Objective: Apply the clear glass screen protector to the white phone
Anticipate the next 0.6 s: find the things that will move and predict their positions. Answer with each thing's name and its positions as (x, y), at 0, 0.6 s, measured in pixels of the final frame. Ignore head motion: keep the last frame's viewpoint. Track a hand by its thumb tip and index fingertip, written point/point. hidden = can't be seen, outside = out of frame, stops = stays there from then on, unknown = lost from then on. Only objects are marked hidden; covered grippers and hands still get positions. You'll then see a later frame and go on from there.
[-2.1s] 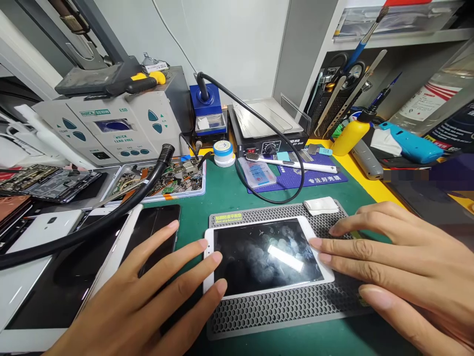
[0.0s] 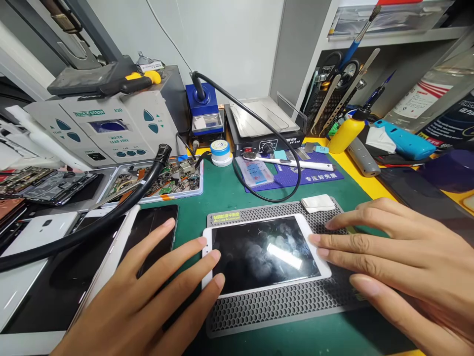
left hand: (195, 314)/(221, 287) (209, 334)/(223, 267)
right hand: (361, 274)/(324, 260) (350, 259)/(309, 246)

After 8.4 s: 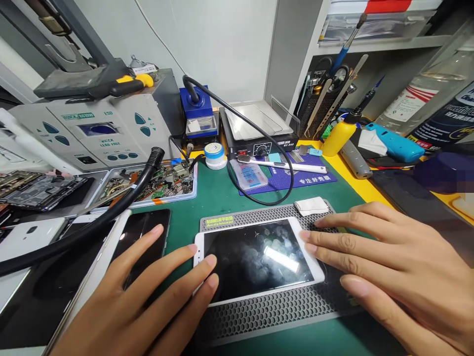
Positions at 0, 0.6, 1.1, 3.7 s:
right hand: (344, 279)/(309, 260) (344, 278)/(307, 261) (341, 279)/(305, 258) (341, 272)/(301, 249)

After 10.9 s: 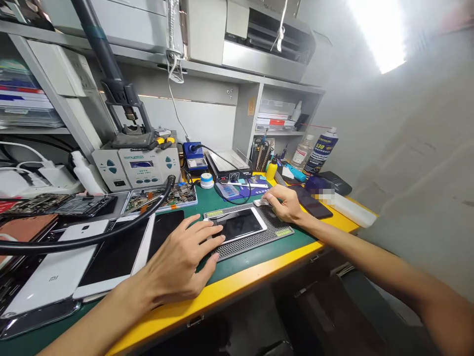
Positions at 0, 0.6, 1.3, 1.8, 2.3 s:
white phone with glass screen protector: (237, 225) (245, 223) (251, 216) (238, 219) (236, 220)
left hand: (215, 254)/(228, 241) (251, 248)/(253, 242) (262, 240)/(263, 233) (211, 240)/(227, 222) (211, 241)/(218, 215)
right hand: (268, 195)/(264, 203) (269, 196)/(266, 204) (271, 198)/(268, 207) (258, 209)/(250, 203) (262, 222)/(245, 202)

